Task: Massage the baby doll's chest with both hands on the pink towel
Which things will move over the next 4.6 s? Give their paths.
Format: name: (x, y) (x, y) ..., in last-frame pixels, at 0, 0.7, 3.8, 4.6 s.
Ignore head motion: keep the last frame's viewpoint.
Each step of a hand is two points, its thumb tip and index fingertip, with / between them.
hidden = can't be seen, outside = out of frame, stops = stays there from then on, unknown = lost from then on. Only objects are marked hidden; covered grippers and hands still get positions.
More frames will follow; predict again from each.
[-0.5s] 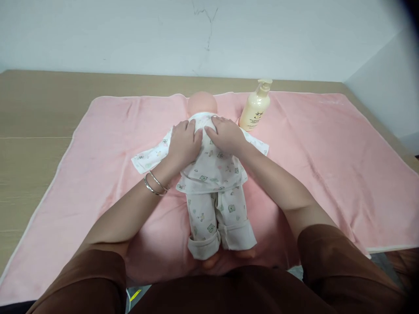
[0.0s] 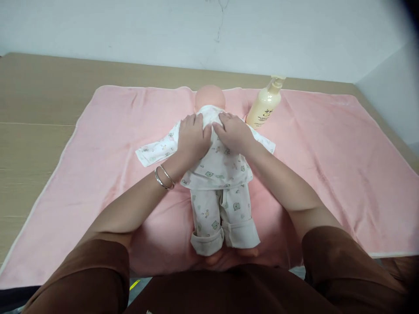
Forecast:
baby doll in white patterned pajamas: (218, 171) (217, 172) (210, 158) (211, 160)
left hand: (208, 124)/(205, 117) (199, 125)/(201, 117) (185, 122)/(191, 120) unknown
right hand: (215, 123)/(217, 123) (210, 132)/(203, 115) unknown

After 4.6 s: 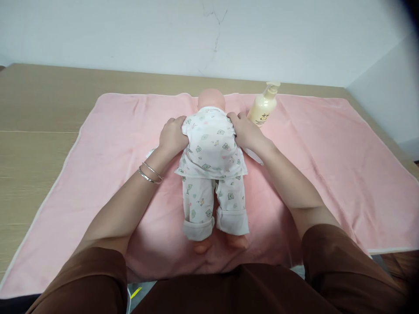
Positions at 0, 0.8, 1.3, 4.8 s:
right hand: (235, 135)/(227, 119) (241, 135)/(234, 128) (261, 92)/(266, 67) (247, 175)/(206, 96)

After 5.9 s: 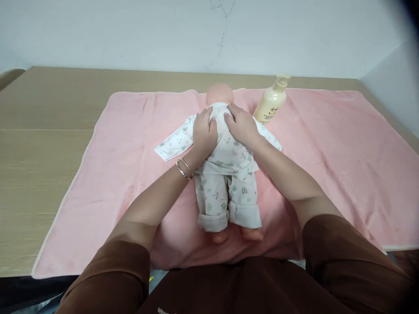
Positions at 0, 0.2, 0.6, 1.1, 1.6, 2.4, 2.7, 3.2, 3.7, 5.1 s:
left hand: (215, 116)/(215, 108) (210, 113)/(214, 108) (219, 117)/(211, 110) (216, 121)/(212, 121) (216, 119)/(212, 116) (214, 116)/(209, 116) (218, 120)/(212, 119) stops
right hand: (224, 115)/(221, 108) (217, 130)/(214, 115) (221, 119)/(230, 108) (223, 118)/(232, 112) (221, 118)/(229, 117) (220, 120)/(227, 120) (221, 115)/(229, 119) (221, 117)/(227, 120) (222, 118)/(226, 118) (223, 121)/(225, 119)

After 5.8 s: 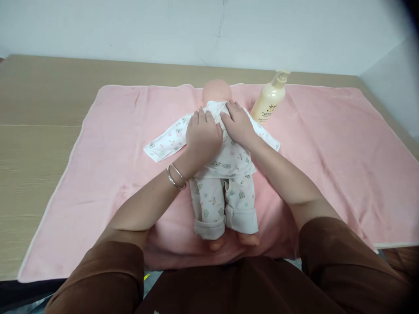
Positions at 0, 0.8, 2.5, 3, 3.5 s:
left hand: (217, 124)/(211, 113) (204, 115)/(209, 117) (177, 91)/(206, 74) (252, 56)/(260, 60) (258, 58)/(258, 60)
right hand: (222, 113)/(223, 106) (221, 117)/(214, 99) unknown

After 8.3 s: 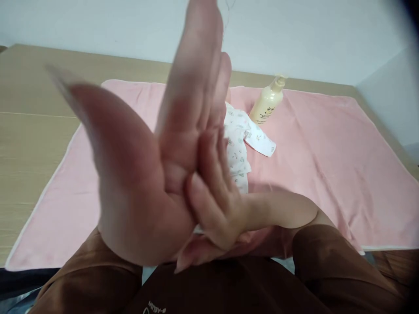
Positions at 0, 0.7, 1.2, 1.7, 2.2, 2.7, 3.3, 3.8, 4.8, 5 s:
baby doll in white patterned pajamas: (234, 159) (234, 159) (234, 159) (216, 160) stops

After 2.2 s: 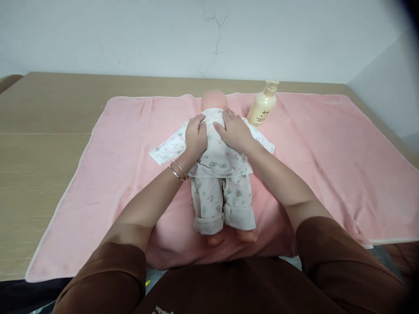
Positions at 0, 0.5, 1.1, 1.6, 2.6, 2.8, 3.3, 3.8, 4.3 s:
left hand: (203, 124)/(208, 117) (203, 125)/(207, 118) (203, 125)/(208, 118) (205, 125)/(208, 117) (205, 120)/(206, 116) (215, 128)/(211, 118) (216, 121)/(208, 120) stops
right hand: (213, 126)/(219, 113) (216, 124)/(216, 113) (218, 128)/(215, 117) (227, 120)/(220, 113) (214, 133)/(210, 121) (218, 121)/(221, 113) (223, 116)/(222, 121) (218, 117)/(222, 120) (218, 122)/(221, 122)

